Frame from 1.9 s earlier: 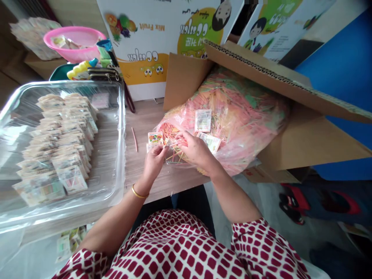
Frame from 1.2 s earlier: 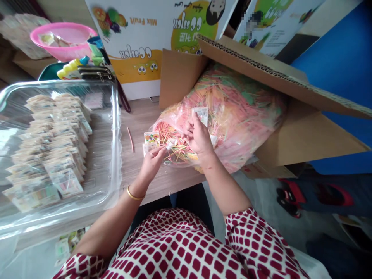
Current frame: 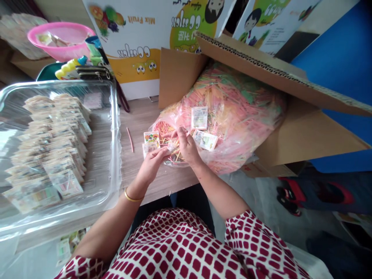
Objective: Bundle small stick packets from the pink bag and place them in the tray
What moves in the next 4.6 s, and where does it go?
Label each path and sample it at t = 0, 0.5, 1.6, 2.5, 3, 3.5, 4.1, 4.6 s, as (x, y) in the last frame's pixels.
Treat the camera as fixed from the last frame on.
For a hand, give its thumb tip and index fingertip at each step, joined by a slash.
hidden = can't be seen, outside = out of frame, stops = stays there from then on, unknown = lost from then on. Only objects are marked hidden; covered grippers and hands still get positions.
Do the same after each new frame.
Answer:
small clear printed packet: (173, 146) (171, 149) (164, 157) (145, 156) stops
small clear printed packet: (199, 118) (199, 118) (199, 118) (198, 117) (197, 122) (153, 169) (149, 168) (173, 176)
left hand: (168, 148)/(173, 148) (169, 148)/(173, 146) (170, 157)/(170, 148) (164, 178)/(161, 161) (157, 167)/(156, 155) (156, 165)/(156, 161) (154, 167)/(155, 165) (169, 182)/(174, 180)
right hand: (179, 127)/(173, 139) (170, 132)/(163, 138) (166, 147)/(161, 145) (202, 119)/(205, 117) (196, 127)/(198, 131) (179, 152)/(173, 147) (170, 154)/(172, 149) (173, 152)/(172, 151)

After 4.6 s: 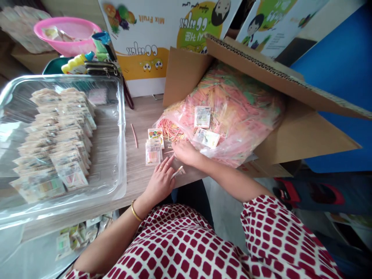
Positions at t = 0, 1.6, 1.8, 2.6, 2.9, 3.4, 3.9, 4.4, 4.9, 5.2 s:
small clear printed packet: (178, 170) (159, 149) (160, 146) (170, 142) (174, 143) (175, 141) (172, 142) (169, 147) (154, 151) (154, 152)
left hand: (173, 177)/(177, 175) (159, 151)/(162, 149) (158, 147)/(162, 146) (166, 144)/(168, 144) (169, 145)/(172, 146) (170, 144)/(173, 144) (169, 143)/(172, 142) (171, 152)/(173, 146) (161, 174)/(163, 163) (159, 173)/(163, 164)
right hand: (176, 148)/(175, 147) (176, 128)/(179, 127) (180, 129)/(179, 127) (175, 131)/(176, 139) (195, 111)/(183, 128) (182, 125)/(178, 137) (175, 130)/(164, 128) (170, 143)/(166, 141) (158, 144)/(156, 143) (175, 141)/(173, 137)

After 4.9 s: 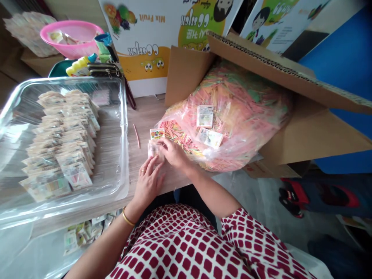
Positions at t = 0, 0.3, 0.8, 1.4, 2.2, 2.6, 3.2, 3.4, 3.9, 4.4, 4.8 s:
left hand: (163, 174)/(165, 163) (162, 174)/(165, 164) (161, 173)/(165, 166) (179, 167)/(182, 154) (180, 169)/(179, 165) (179, 180)/(180, 172) (186, 176)/(183, 158) stops
right hand: (160, 145)/(158, 143) (178, 141)/(175, 137) (174, 148)/(171, 147) (177, 137)/(175, 134) (184, 137)/(182, 136) (175, 158)/(173, 158) (183, 150)/(185, 145) (188, 139)/(191, 137) (188, 139)/(186, 137) (182, 139)/(179, 135) (181, 136)/(179, 132)

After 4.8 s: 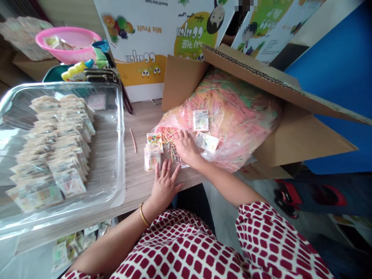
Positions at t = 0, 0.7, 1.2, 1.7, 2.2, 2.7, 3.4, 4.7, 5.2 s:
small clear printed packet: (201, 120) (201, 120) (201, 120) (213, 109) (169, 152) (173, 152) (175, 152) (173, 150) (175, 153)
bunch of thin colored sticks: hidden hidden hidden hidden hidden (187, 149) (186, 145) (177, 149) (185, 146)
left hand: (181, 182)/(180, 165) (177, 175)/(179, 165) (176, 177)/(179, 167) (175, 168)/(179, 162) (167, 151)/(169, 150) (170, 155)/(168, 157) (170, 157)/(172, 155) (168, 153)/(171, 151) (170, 156)/(172, 154)
right hand: (178, 140)/(175, 136) (184, 124)/(181, 136) (203, 123)/(211, 120) (215, 116)/(213, 120) (174, 154)/(180, 157) (179, 146)/(180, 143) (199, 121)/(189, 139) (175, 153)/(178, 157) (202, 123)/(194, 141)

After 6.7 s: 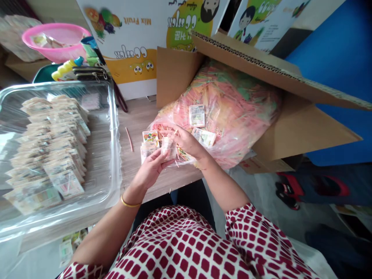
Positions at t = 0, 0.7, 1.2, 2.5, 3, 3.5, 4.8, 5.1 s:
small clear printed packet: (168, 148) (167, 155) (159, 157) (147, 151) stops
small clear printed packet: hidden hidden hidden (165, 150) (147, 157) (155, 163) (149, 155) (151, 154)
left hand: (168, 151)/(171, 149) (170, 156)/(172, 154) (161, 165)/(161, 161) (164, 151)/(165, 149) (149, 158)/(150, 156) (154, 162)/(155, 166) (149, 158)/(154, 154) (149, 156)/(153, 152)
right hand: (168, 131)/(159, 128) (170, 129)/(158, 128) (161, 147)/(162, 150) (170, 151)/(172, 155) (190, 126)/(184, 125) (183, 141)/(178, 137) (171, 145)/(177, 139) (174, 139)/(176, 138)

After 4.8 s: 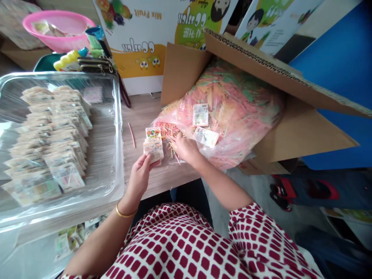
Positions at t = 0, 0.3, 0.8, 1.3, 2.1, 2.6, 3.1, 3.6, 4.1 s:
small clear printed packet: (153, 151) (154, 150) (161, 146) (166, 144) (172, 145) (184, 155) (176, 154) (174, 157) (178, 155)
bunch of thin colored sticks: (174, 142) (177, 139) (182, 133) (173, 141) (184, 135) (182, 147) hidden hidden hidden
left hand: (153, 154)/(157, 150) (153, 152)/(156, 149) (163, 148)/(164, 148) (167, 147)/(168, 145) (166, 150)/(168, 147) (177, 156)/(182, 157) (171, 155)/(173, 155) (166, 157)/(170, 157) (173, 159)/(177, 157)
right hand: (174, 143)/(179, 137) (177, 137)/(179, 136) (182, 129)/(179, 129) (171, 144)/(171, 140) (203, 110)/(188, 130) (184, 118)/(183, 137) (195, 119)/(190, 122) (179, 151)/(180, 156) (176, 140)/(175, 149)

